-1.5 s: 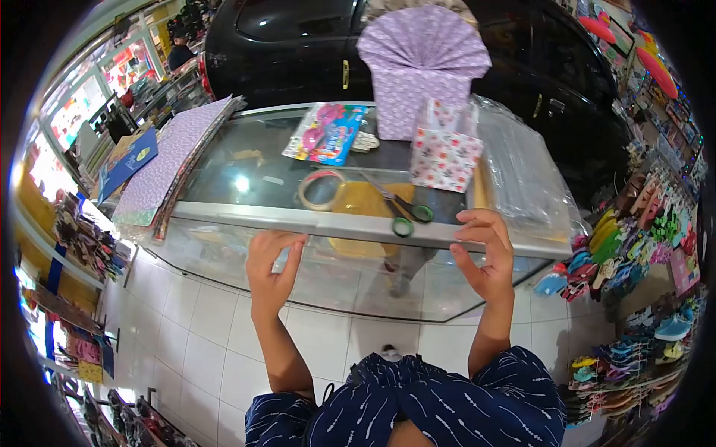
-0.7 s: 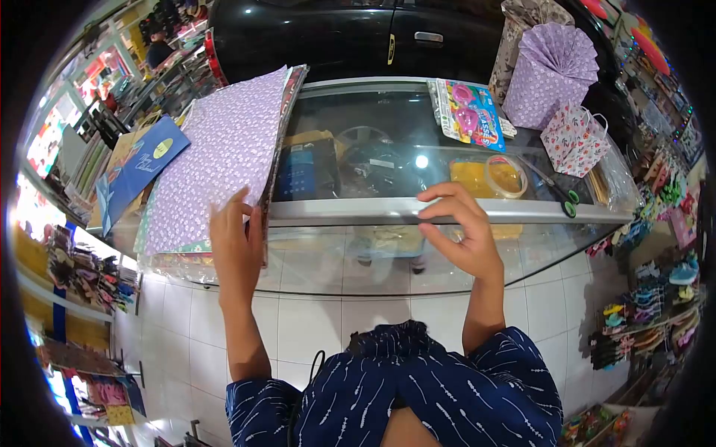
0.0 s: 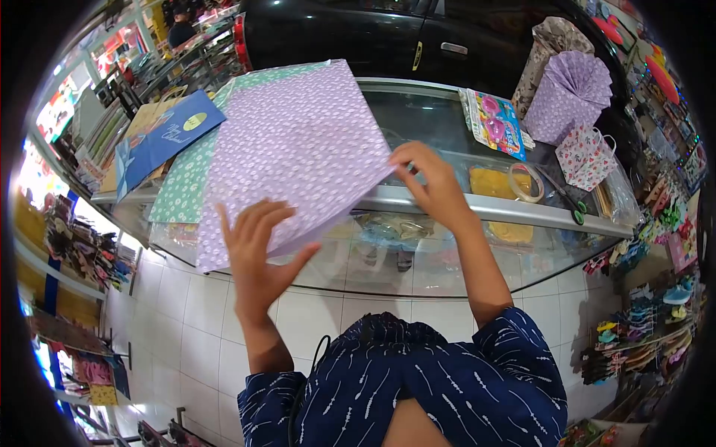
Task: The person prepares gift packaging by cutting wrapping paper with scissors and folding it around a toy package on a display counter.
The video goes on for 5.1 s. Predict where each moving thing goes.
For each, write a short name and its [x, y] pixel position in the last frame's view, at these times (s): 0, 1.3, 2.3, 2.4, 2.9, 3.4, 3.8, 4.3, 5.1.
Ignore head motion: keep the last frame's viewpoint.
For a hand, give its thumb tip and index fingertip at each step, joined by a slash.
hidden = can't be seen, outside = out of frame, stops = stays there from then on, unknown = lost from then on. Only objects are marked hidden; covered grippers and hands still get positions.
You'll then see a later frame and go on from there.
purple floral wrapping paper: [293, 156] [380, 197] [461, 414] [459, 411] [423, 397] [367, 347] [372, 317] [377, 301] [368, 291]
green floral wrapping paper: [188, 179] [188, 179] [188, 179] [188, 179] [188, 179] [188, 179] [188, 179] [246, 148] [243, 137]
left hand: [312, 245]/[291, 210] [350, 271]/[346, 246] [418, 434]/[404, 425] [419, 425]/[409, 414] [408, 385]/[400, 376] [261, 265]/[250, 246] [269, 226]/[269, 212] [259, 226]/[261, 207] [242, 189]/[237, 176]
right hand: [395, 171]/[396, 165] [457, 298]/[450, 286] [490, 415]/[490, 402] [485, 412]/[487, 402] [423, 384]/[419, 377] [403, 325]/[402, 316] [414, 298]/[416, 291] [416, 283]/[419, 278] [402, 269]/[404, 264]

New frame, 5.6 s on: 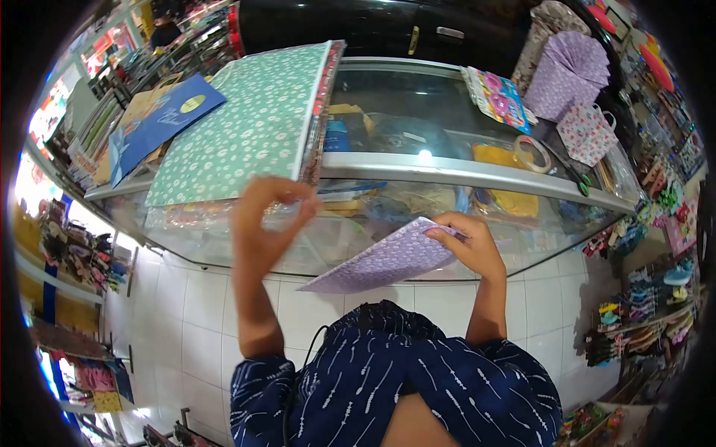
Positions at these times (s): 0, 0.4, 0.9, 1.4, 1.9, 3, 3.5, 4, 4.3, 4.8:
purple floral wrapping paper: [389, 259] [433, 258] [466, 274] [492, 310] [484, 323] [502, 307] [517, 336] [524, 331] [541, 329] [544, 320]
left hand: [318, 214]/[304, 192] [418, 238]/[411, 225] [376, 250]/[372, 245] [386, 317]/[383, 313] [381, 340]/[383, 336] [434, 312]/[429, 305] [511, 303]/[512, 299] [513, 312]/[514, 310] [525, 314]/[524, 313] [500, 326]/[491, 319]
right hand: [430, 235]/[430, 229] [464, 249]/[464, 238] [535, 249]/[532, 239] [551, 266]/[549, 261] [542, 264]/[539, 260] [553, 262]/[552, 260] [532, 312]/[534, 292] [529, 311]/[528, 306] [549, 307]/[551, 304] [588, 267]/[586, 267]

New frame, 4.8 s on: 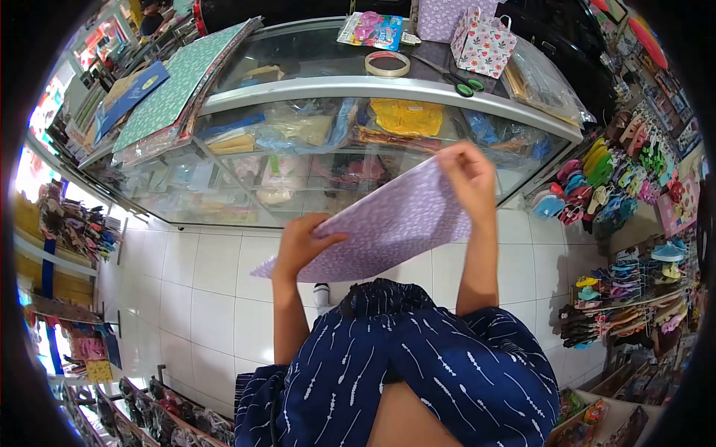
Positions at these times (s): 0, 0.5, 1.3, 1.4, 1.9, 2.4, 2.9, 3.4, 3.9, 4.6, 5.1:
purple floral wrapping paper: [389, 227] [348, 254] [355, 202] [353, 201] [358, 202] [342, 206] [309, 213] [313, 194] [275, 165] [264, 202] [295, 245]
left hand: [341, 233]/[331, 224] [335, 238]/[335, 222] [276, 179]/[275, 173] [283, 181]/[279, 176] [266, 179]/[270, 172] [250, 184]/[252, 179] [223, 195]/[208, 193] [292, 163]/[290, 157] [247, 133]/[244, 133] [155, 161]/[154, 160] [163, 245]/[165, 241]
right hand: [440, 157]/[440, 157] [345, 239]/[337, 211] [421, 189]/[421, 171] [424, 175]/[429, 158] [444, 151]/[447, 139] [429, 153]/[423, 160] [355, 165]/[352, 168] [294, 169]/[294, 166] [288, 171]/[294, 170] [367, 222]/[363, 219] [408, 223]/[400, 219]

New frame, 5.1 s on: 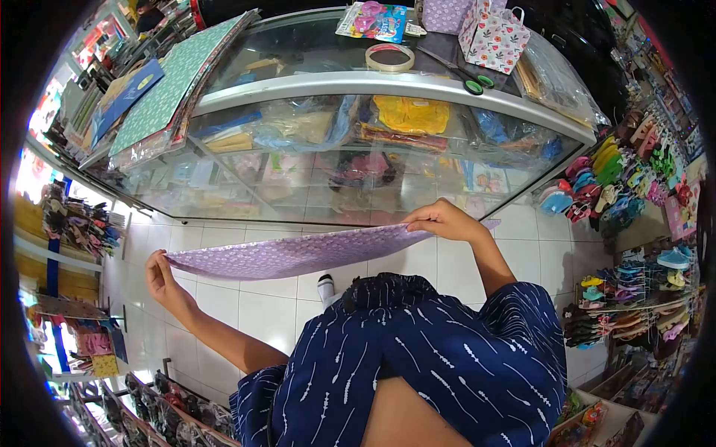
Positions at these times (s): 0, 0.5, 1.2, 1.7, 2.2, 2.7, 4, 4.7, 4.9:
purple floral wrapping paper: [291, 255] [405, 259] [430, 221] [337, 241] [326, 227] [351, 257] [294, 288] [249, 142] [247, 133]
left hand: [158, 256]/[161, 250] [393, 260]/[389, 251] [344, 239]/[336, 235] [278, 219]/[270, 218] [367, 274]/[365, 273] [366, 265]/[365, 261] [243, 275]/[232, 266] [162, 254]/[157, 248] [128, 230]/[125, 225]
right hand: [411, 229]/[402, 225] [406, 251]/[404, 249] [492, 184]/[491, 180] [467, 205]/[441, 202] [355, 237]/[348, 242] [351, 228]/[348, 224] [308, 218]/[311, 211] [340, 7]/[346, 14] outside

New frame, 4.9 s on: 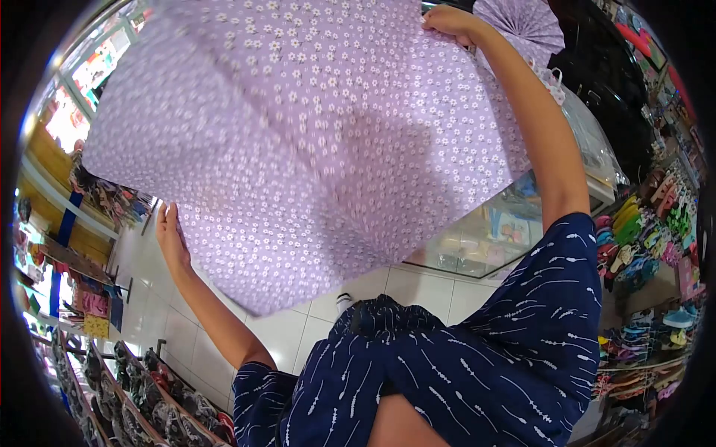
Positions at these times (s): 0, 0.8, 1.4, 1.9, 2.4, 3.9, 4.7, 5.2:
purple floral wrapping paper: [308, 145] [308, 132] [300, 147] [309, 143] [311, 142] [328, 134] stops
black and green scissors: [502, 126] [502, 126] [502, 126] [502, 126] [502, 126] [479, 279] [407, 248] [405, 227]
left hand: [172, 204]/[168, 199] [168, 164]/[154, 154] [205, 139]/[201, 121] [304, 101]/[306, 100] [306, 96]/[306, 97] [307, 175]/[290, 143] [334, 140]/[306, 121] [347, 144]/[307, 122]
right hand: [423, 27]/[430, 33] [453, 22]/[455, 18] [317, 111]/[340, 119] [311, 114]/[323, 112] [360, 224]/[383, 227] [508, 313]/[466, 294] [404, 296]/[392, 265] [403, 262]/[387, 246]

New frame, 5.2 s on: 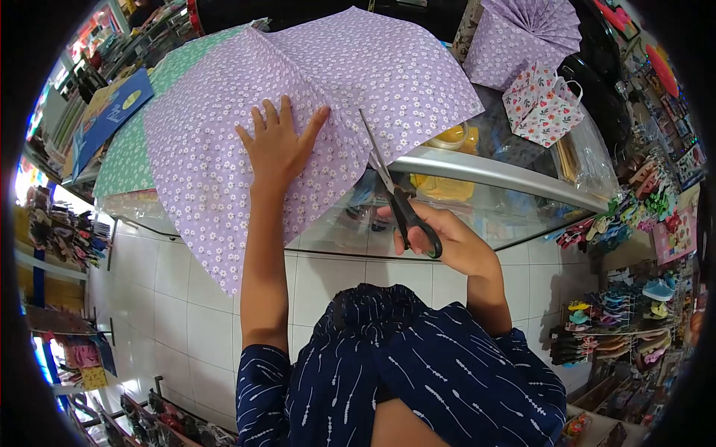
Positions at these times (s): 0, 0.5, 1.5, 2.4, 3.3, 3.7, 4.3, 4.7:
black and green scissors: [397, 197] [399, 173] [401, 174] [401, 176] [403, 180] [397, 173] stops
right hand: [404, 232]/[382, 218] [417, 214]/[402, 218] [414, 227]/[408, 220] [416, 232]/[410, 222] [421, 237]/[409, 221] [412, 226]/[403, 219] [412, 216]/[397, 215] [414, 223]/[398, 218]

